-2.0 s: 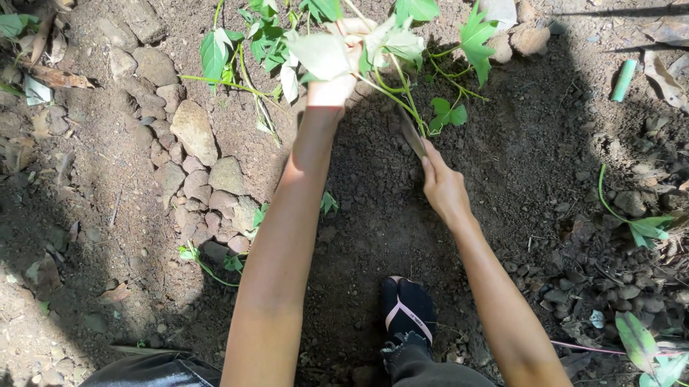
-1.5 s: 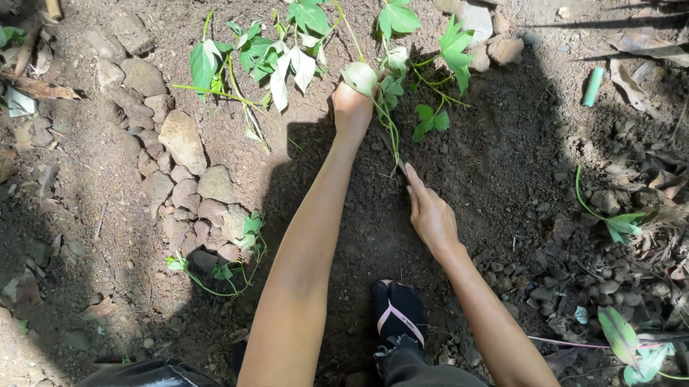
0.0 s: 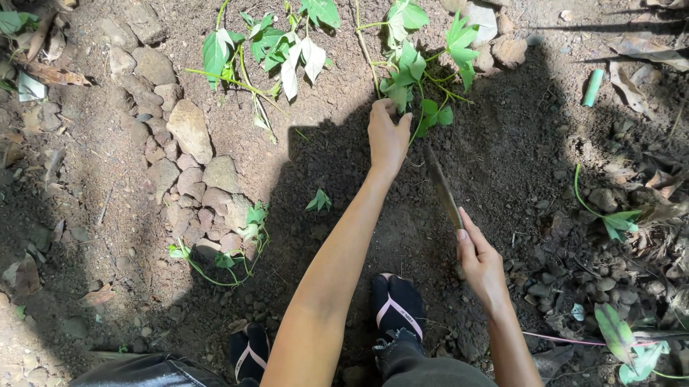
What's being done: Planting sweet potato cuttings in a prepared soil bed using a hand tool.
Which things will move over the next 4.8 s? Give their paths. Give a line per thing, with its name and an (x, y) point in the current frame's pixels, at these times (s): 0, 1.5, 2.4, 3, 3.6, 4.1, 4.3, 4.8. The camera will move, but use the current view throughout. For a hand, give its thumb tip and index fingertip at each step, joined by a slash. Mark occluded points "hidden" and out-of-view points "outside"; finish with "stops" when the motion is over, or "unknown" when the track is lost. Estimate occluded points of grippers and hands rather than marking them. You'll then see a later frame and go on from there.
long knife: (445, 193) (437, 152) (413, 210) (404, 210) (352, 140) (402, 199) (463, 236) (456, 232)
short cutting with broad leaves: hidden (383, 147) (387, 121) (421, 161) (427, 163) (404, 137) (379, 144) (371, 163)
left hand: (408, 111)/(387, 97) (404, 152)/(408, 140) (398, 131)/(387, 121) (415, 165)/(415, 152) (412, 175)/(417, 155) (395, 156)/(402, 146) (376, 148)/(376, 146) (362, 168)/(360, 161)
right hand: (460, 235)/(461, 212) (448, 179)/(448, 161) (438, 238)/(433, 218) (409, 228)/(410, 206) (372, 183)/(379, 170) (415, 225)/(414, 203) (474, 270)/(472, 247) (465, 253)/(463, 232)

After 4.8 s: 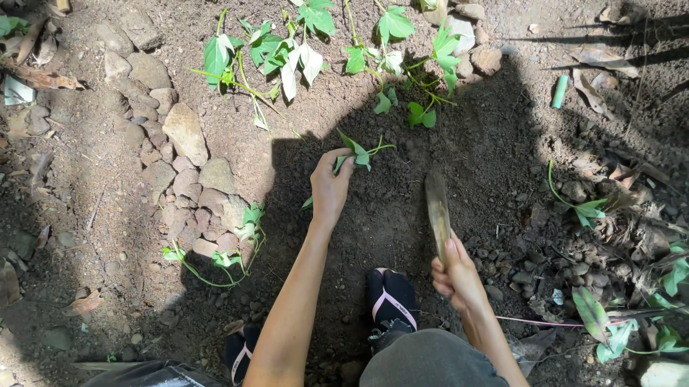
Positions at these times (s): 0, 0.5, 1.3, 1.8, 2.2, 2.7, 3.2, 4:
long knife: (439, 218) (446, 174) (438, 224) (436, 233) (457, 245) (451, 228) (442, 224) (440, 222)
short cutting with broad leaves: (361, 153) (372, 137) (374, 144) stops
left hand: (351, 158)/(349, 152) (382, 158)/(367, 134) (434, 231)/(433, 239) (440, 237)/(446, 242) (463, 268)/(468, 274) (458, 252)/(462, 254) (451, 247)/(454, 251) (395, 202)/(399, 204)
right hand: (449, 237)/(445, 219) (455, 208)/(458, 185) (442, 252)/(429, 256) (441, 261)/(431, 278) (459, 278)/(449, 295) (453, 270)/(444, 278) (449, 266)/(438, 287) (440, 252)/(431, 268)

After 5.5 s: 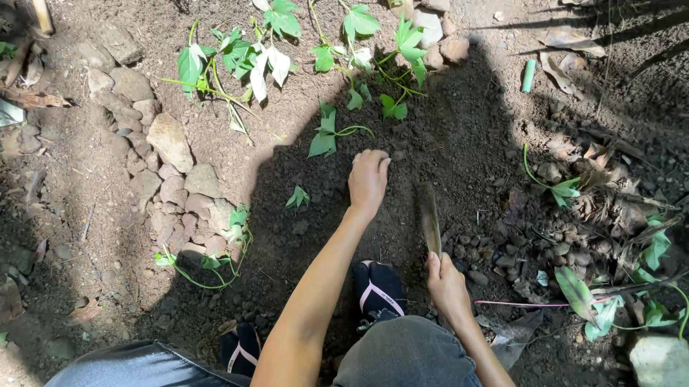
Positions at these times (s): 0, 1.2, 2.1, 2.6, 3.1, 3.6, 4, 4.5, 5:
long knife: (431, 224) (459, 249) (547, 278) (517, 257) (494, 226) (494, 206) (513, 232) (424, 164) (418, 146)
left hand: (388, 160)/(385, 158) (425, 158)/(422, 148) (315, 146)/(307, 134) (309, 162)/(297, 153) (324, 168)/(315, 153) (387, 205)/(380, 194) (403, 228)/(401, 224) (377, 239)/(375, 235) (378, 230)/(377, 227)
right hand: (433, 255)/(433, 271) (464, 287)/(473, 293) (522, 312)/(522, 321) (519, 295)/(525, 301) (497, 261)/(502, 270) (489, 242)/(495, 251) (503, 271)/(493, 275) (426, 190)/(428, 199) (424, 179)/(429, 186)

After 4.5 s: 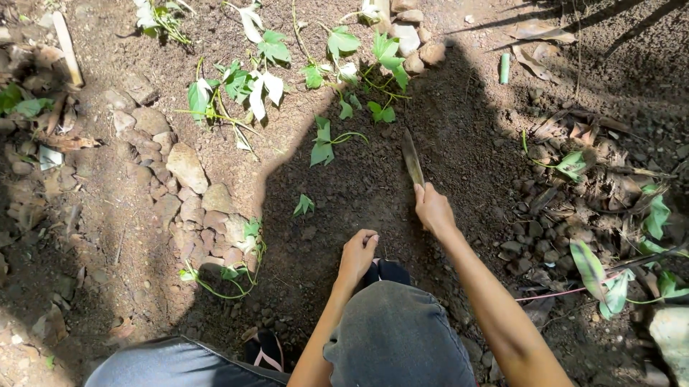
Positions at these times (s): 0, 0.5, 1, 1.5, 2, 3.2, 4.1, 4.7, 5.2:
long knife: (413, 161) (405, 145) (406, 220) (392, 218) (389, 219) (338, 194) (342, 197) (319, 174) (327, 168)
thin curved vine with small leaves: (231, 273) (231, 273) (231, 273) (231, 273) (186, 289) (276, 193) (302, 187) (264, 187) (281, 159)
left hand: (375, 236)/(374, 233) (375, 228)/(375, 226) (313, 231)/(317, 234) (262, 262)/(249, 259) (241, 270)/(247, 282) (314, 214)/(293, 187) (243, 187)/(255, 188) (260, 164)/(264, 159) (270, 106)/(276, 103)
right hand: (418, 185)/(422, 195) (413, 175)/(420, 182) (415, 247)/(409, 262) (405, 248)/(403, 257) (405, 248)/(407, 252) (355, 217)/(353, 192) (359, 226)/(358, 203) (350, 197)/(337, 175) (350, 188)/(341, 167)

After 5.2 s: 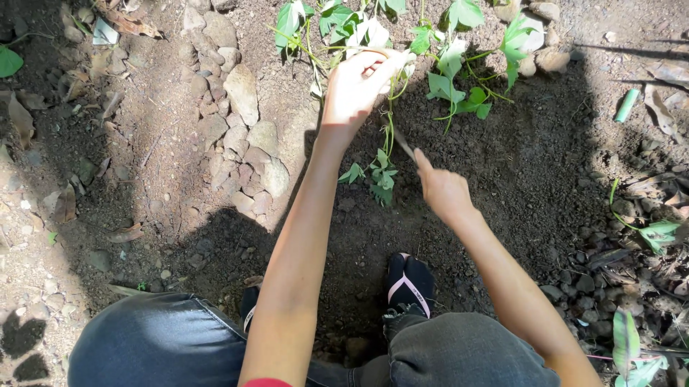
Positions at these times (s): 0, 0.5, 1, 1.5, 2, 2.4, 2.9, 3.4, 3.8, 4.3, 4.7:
long knife: (405, 145) (413, 193) (407, 176) (403, 194) (438, 203) (417, 150) (413, 109) (419, 143) (428, 203) (414, 227) (414, 200)
thin curved vine with small leaves: (389, 124) (386, 137) (386, 137) (387, 139) (387, 141) (381, 141) (381, 138) (384, 117) (404, 123) (408, 130) (408, 130)
small leaf sprig: (352, 173) (352, 173) (352, 173) (352, 173) (352, 173) (352, 173) (352, 173) (352, 173) (352, 173) (367, 171) (366, 171)
left hand: (398, 62)/(400, 60) (366, 142)/(370, 150) (365, 180)/(367, 168) (379, 171)/(383, 164) (381, 172)/(380, 154) (381, 176)/(378, 163) (367, 126)/(367, 125) (385, 82)/(383, 83) (398, 104)/(397, 82) (378, 184)/(377, 178) (383, 182)/(374, 177)
right hand: (421, 174)/(419, 150) (430, 227)/(430, 200) (420, 206)/(422, 182) (415, 226)/(416, 200) (451, 243)/(452, 222) (423, 175)/(428, 155) (426, 140)/(428, 115) (430, 179)/(433, 158) (435, 234)/(438, 217) (428, 269)/(432, 244) (433, 242)/(430, 218)

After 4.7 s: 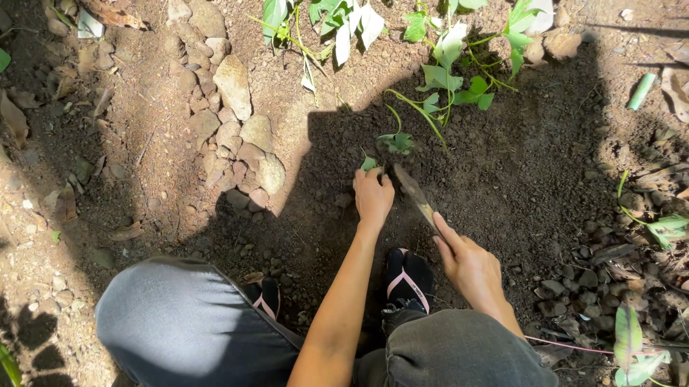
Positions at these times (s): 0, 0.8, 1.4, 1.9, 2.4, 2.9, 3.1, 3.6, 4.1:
long knife: (418, 199) (409, 183) (387, 182) (390, 185) (409, 206) (435, 194) (441, 175) (426, 148) (441, 200)
thin curved vine with small leaves: (399, 132) (399, 132) (399, 132) (399, 132) (414, 133) (404, 122) (390, 125) (395, 136) (393, 143)
small leaf sprig: (369, 163) (368, 161) (354, 157) (349, 169) (345, 161) stops
left hand: (386, 177)/(376, 171) (378, 173)/(376, 170) (357, 161)/(355, 159) (345, 156)/(343, 152) (402, 136)/(396, 137) (391, 110)/(399, 114) (377, 117)/(382, 118) (381, 133)/(385, 131) (383, 162)/(384, 162)
right hand: (437, 243)/(435, 218) (425, 224)/(429, 199) (401, 216)/(403, 194) (406, 228)/(404, 205) (422, 241)/(424, 217) (443, 221)/(444, 202) (444, 215)/(447, 193) (434, 185)/(441, 164) (450, 240)/(454, 219)

